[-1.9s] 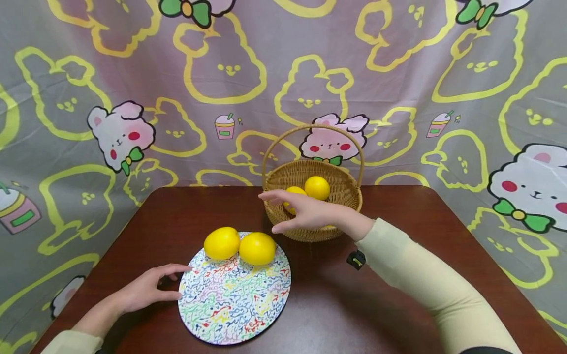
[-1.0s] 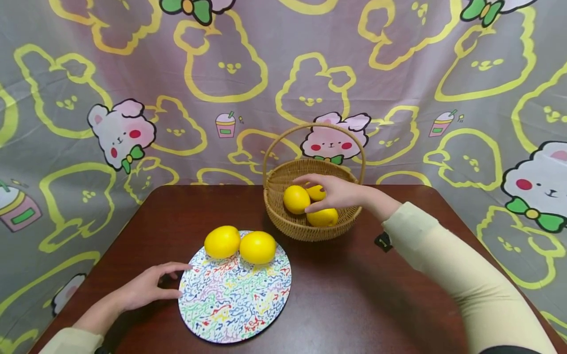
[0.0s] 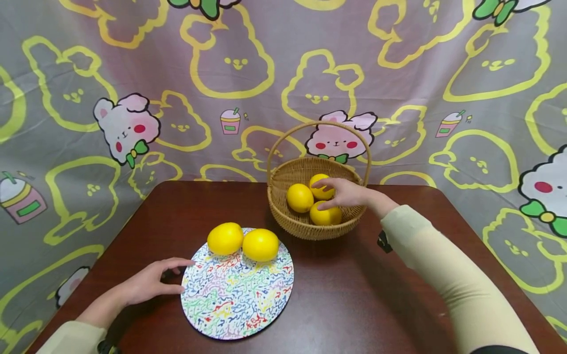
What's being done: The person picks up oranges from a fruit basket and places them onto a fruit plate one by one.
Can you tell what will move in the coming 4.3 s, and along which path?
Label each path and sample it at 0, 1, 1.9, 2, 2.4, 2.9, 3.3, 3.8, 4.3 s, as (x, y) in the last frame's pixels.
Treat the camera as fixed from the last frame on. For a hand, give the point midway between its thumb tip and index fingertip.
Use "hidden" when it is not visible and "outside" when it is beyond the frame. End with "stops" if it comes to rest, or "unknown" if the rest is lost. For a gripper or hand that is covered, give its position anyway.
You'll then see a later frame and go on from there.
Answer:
yellow orange: (325, 213) (325, 214) (325, 210) (324, 206) (326, 196) (324, 190) (318, 191) (305, 197) (290, 208)
right hand: (315, 197) (315, 213) (316, 207) (315, 204) (317, 193) (316, 188) (311, 188) (298, 196) (283, 207)

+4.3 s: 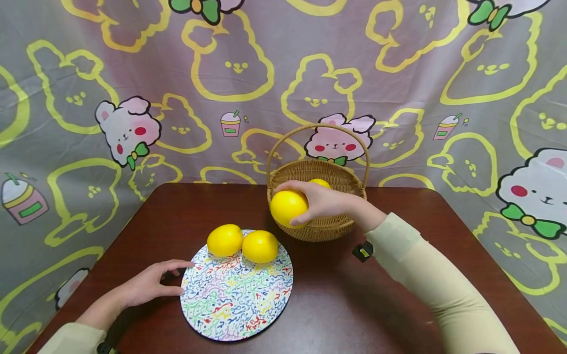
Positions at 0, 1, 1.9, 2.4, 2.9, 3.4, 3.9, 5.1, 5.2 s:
yellow orange: (290, 208) (261, 232) (235, 251) (224, 267) (218, 273) (217, 274) (218, 274) (208, 281) (208, 281)
right hand: (283, 208) (254, 232) (229, 254) (217, 268) (209, 274) stops

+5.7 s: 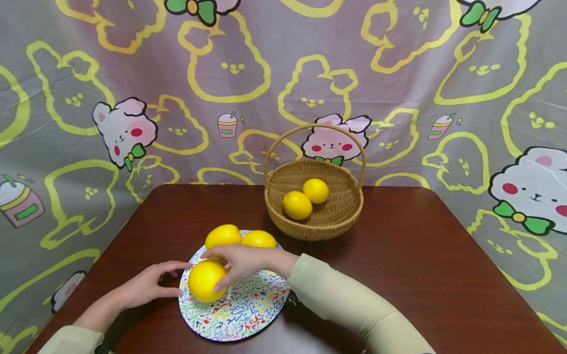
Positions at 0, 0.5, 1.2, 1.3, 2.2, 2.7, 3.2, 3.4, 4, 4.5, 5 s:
right hand: (207, 275) (213, 265) (234, 238) (239, 233) (285, 196) (299, 190) (291, 195) (289, 196) (291, 203) (290, 204) (286, 211)

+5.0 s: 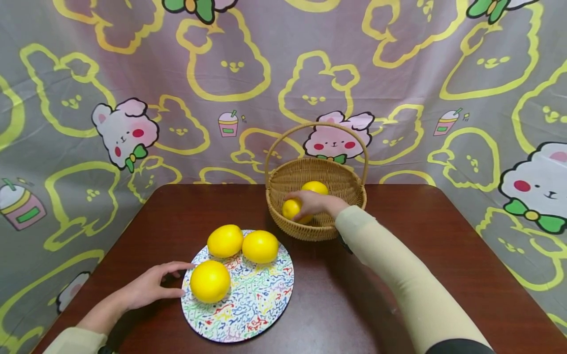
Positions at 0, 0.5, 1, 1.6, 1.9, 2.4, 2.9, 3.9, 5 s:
yellow orange: (297, 210) (297, 212) (295, 208) (297, 200) (298, 196) (301, 191) (295, 197) (275, 223) (255, 262)
right hand: (288, 210) (289, 213) (286, 208) (288, 200) (289, 196) (292, 190) (285, 198) (266, 226) (245, 266)

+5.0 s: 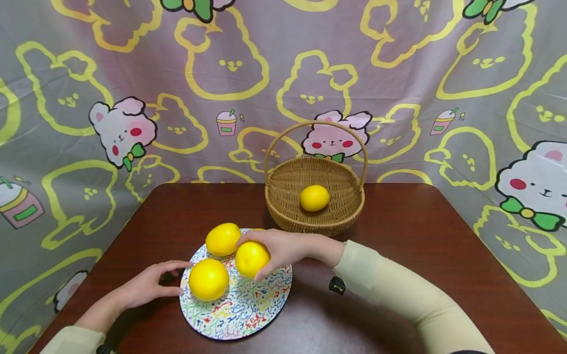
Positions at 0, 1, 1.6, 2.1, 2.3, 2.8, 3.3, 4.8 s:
yellow orange: (254, 260) (242, 280) (241, 282) (238, 285) stops
right hand: (244, 264) (235, 286) (234, 288) (233, 285) (234, 284) (234, 284) (235, 277) (273, 220)

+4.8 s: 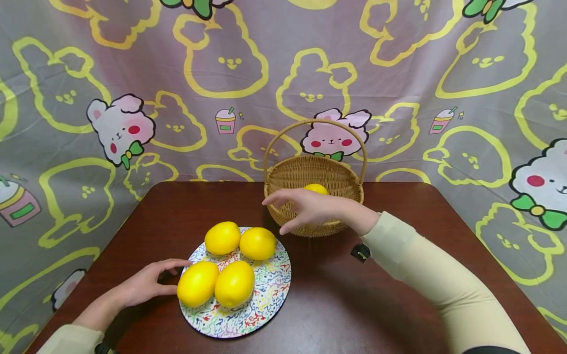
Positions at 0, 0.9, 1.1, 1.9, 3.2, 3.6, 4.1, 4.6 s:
right hand: (272, 219) (294, 186) (298, 183) (302, 187) (306, 204) (305, 205) (301, 197) (298, 191)

